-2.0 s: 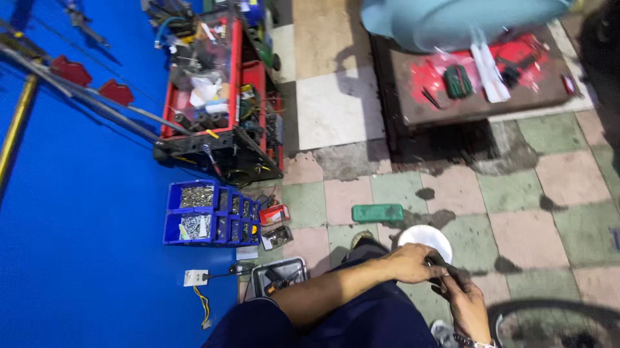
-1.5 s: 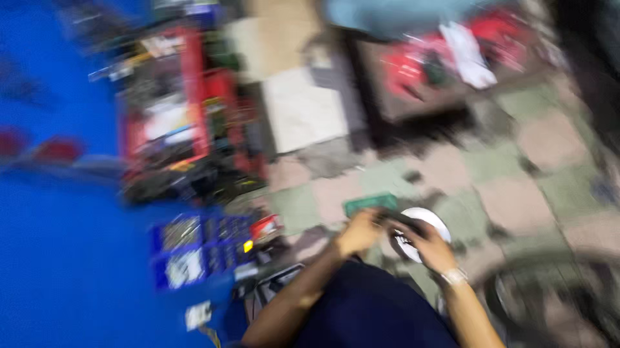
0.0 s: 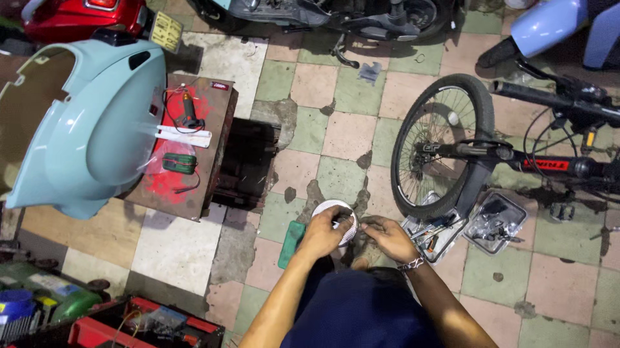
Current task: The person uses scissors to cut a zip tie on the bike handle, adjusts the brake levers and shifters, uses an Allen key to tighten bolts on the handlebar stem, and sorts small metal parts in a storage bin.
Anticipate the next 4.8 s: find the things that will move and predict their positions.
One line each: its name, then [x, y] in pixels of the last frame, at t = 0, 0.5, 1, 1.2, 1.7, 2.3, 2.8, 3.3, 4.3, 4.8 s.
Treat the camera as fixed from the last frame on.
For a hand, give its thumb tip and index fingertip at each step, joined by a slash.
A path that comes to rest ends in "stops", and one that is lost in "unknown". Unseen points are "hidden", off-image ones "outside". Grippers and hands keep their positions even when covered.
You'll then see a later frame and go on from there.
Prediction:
scissors with orange and yellow handles: hidden outside outside outside outside outside outside [543, 12] outside outside
black and red bicycle: [547, 164] [547, 164] [547, 164] [547, 164] [547, 164] [547, 164] [547, 164] [547, 164] [566, 187] [562, 189]
short black handlebar sleeve: [340, 218] [305, 145] [270, 26] hidden hidden hidden hidden hidden hidden hidden
short black handlebar sleeve: [371, 226] [342, 140] [288, 33] hidden hidden hidden hidden hidden hidden hidden
left hand: [352, 221]/[347, 212] [313, 142]/[312, 143] [262, 17]/[265, 20] [263, 4]/[265, 7] [253, 15]/[255, 13] [378, 7]/[377, 20] [504, 54]/[503, 62] outside [540, 73]/[538, 92] [528, 79]/[529, 99]
right hand: [363, 228]/[360, 225] [335, 141]/[332, 141] [283, 32]/[285, 34] [279, 20]/[282, 25] [289, 15]/[294, 17] outside/[410, 19] [449, 31]/[439, 42] [518, 28]/[505, 42] [545, 0]/outside [543, 54]/[528, 47]

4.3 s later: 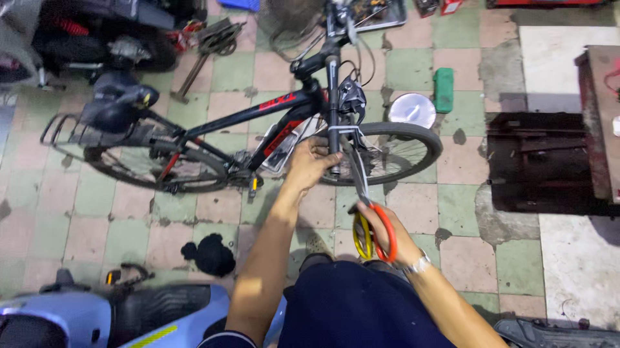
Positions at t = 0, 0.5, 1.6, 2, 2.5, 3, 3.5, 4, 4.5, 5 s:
scissors with orange and yellow handles: [366, 206] [360, 167] [424, 162] [428, 144] [406, 95] [386, 83] [391, 95] [385, 93] [436, 102] [578, 168]
black and red bicycle: [281, 111] [281, 108] [291, 97] [291, 95] [280, 62] [270, 79] [269, 79] [270, 80] [300, 52] [395, 43]
short black handlebar sleeve: hidden hidden [406, 182] [408, 165] hidden hidden hidden hidden hidden hidden
left hand: [340, 158]/[335, 146] [347, 153]/[340, 142] [371, 94]/[390, 95] [374, 89]/[393, 90] [360, 105]/[376, 109] [287, 29]/[301, 0] [294, 26]/[304, 5] [296, 27]/[301, 13] [314, 21]/outside [481, 181]/[485, 177]
right hand: [360, 204]/[358, 221] [353, 156]/[355, 177] [410, 162]/[406, 167] [413, 146]/[409, 153] [394, 105]/[416, 94] [375, 104]/[400, 92] [379, 118]/[398, 104] [376, 113]/[393, 101] [417, 97]/[432, 108] [557, 177]/[570, 179]

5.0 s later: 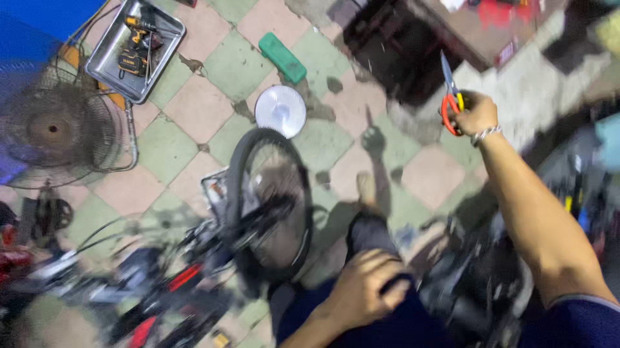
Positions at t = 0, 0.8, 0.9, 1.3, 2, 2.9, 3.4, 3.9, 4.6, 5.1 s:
scissors with orange and yellow handles: [451, 95] [458, 37] stops
black and red bicycle: [184, 280] [184, 280] [184, 280] [103, 324] [140, 320] [142, 336] outside outside [152, 329] [127, 335]
short black handlebar sleeve: hidden [433, 70] [399, 100] [264, 166] hidden hidden hidden hidden hidden hidden
left hand: [404, 288]/[403, 271] [299, 243]/[296, 232] [251, 302]/[258, 272] [266, 212]/[270, 202] [255, 242]/[258, 237] [247, 266]/[251, 257] [228, 278]/[230, 276] [232, 275]/[238, 268] [253, 261]/[259, 254] [235, 270]/[239, 270]
right hand: [443, 117]/[453, 105] [429, 70]/[435, 54] [396, 104]/[395, 98] [268, 172]/[259, 164] [256, 190]/[238, 187] [333, 139]/[332, 132] [181, 326]/outside [196, 325]/outside [258, 190]/[238, 183] [312, 148]/[303, 145]

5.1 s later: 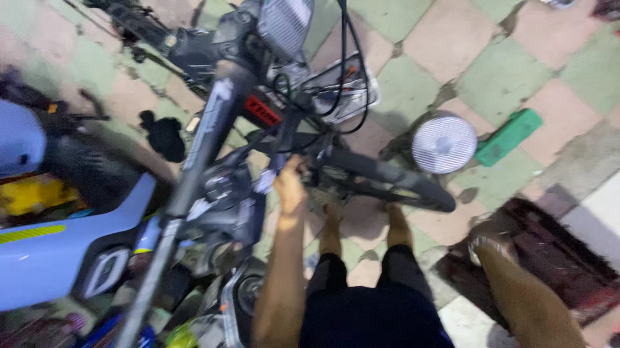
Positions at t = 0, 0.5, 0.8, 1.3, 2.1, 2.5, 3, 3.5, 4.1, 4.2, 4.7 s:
black and red bicycle: [223, 82] [238, 87] [244, 88] [248, 101] [258, 123] [240, 154] [176, 167] [169, 145] [175, 197] [176, 195] [176, 206]
left hand: [294, 162]/[295, 167] [310, 157]/[315, 163] [310, 159]/[312, 163] [311, 168]/[312, 168] [311, 213]/[313, 207] [215, 241]/[222, 226] [255, 285]/[232, 230] [147, 259]/[190, 233] [310, 134]/[355, 180] [313, 137]/[354, 174] [315, 158]/[340, 180]
right hand: [425, 219]/[427, 206] [330, 285]/[250, 267] [300, 320]/[208, 279] [305, 323]/[209, 268] [285, 287]/[259, 271] [270, 273]/[253, 266] [266, 278]/[316, 270] [181, 268]/[270, 276] [188, 332]/outside [192, 330]/outside [193, 337]/outside

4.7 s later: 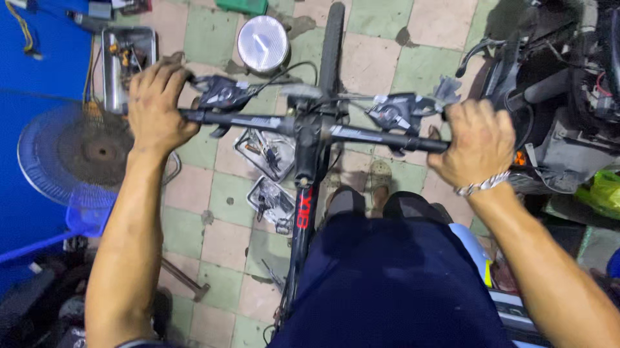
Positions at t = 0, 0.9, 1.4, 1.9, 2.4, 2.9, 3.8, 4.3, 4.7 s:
black and red bicycle: [305, 205] [299, 199] [298, 198] [273, 195] [238, 183] [235, 172] [244, 169] stops
short black handlebar sleeve: hidden hidden hidden [205, 156] [189, 162] [270, 110] outside outside [108, 11]
short black handlebar sleeve: hidden hidden hidden hidden hidden hidden outside outside [58, 9]
left hand: [195, 103]/[187, 75] [184, 105]/[181, 70] [181, 105]/[182, 69] [232, 163]/[201, 145] [210, 161]/[190, 153] [266, 98]/[249, 91] outside outside [93, 2]/[114, 19]
right hand: [437, 146]/[449, 117] [424, 142]/[443, 117] [423, 135]/[442, 115] [372, 146]/[378, 130] [297, 114]/[302, 98] [288, 51]/[272, 20] outside outside [64, 9]/[73, 22]

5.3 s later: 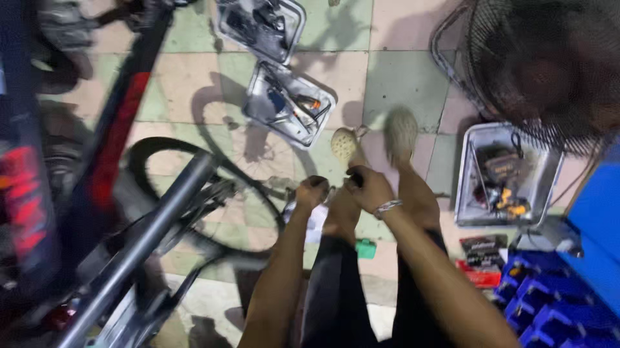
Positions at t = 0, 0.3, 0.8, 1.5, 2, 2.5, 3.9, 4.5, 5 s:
short black handlebar sleeve: [356, 178] [347, 169] [337, 168] [336, 168] [337, 167] [338, 168] [334, 160] stops
left hand: [326, 184]/[325, 182] [317, 137]/[314, 132] [317, 135]/[310, 129] [316, 149]/[303, 138] [313, 143]/[307, 135] [302, 129]/[295, 127] [293, 99]/[284, 97] [293, 98]/[285, 98] [297, 100]/[290, 94]
right hand: [346, 185]/[350, 174] [341, 170]/[343, 162] [332, 168]/[333, 163] [331, 170]/[332, 164] [332, 170]/[332, 163] [333, 170]/[332, 164] [329, 163]/[329, 159] stops

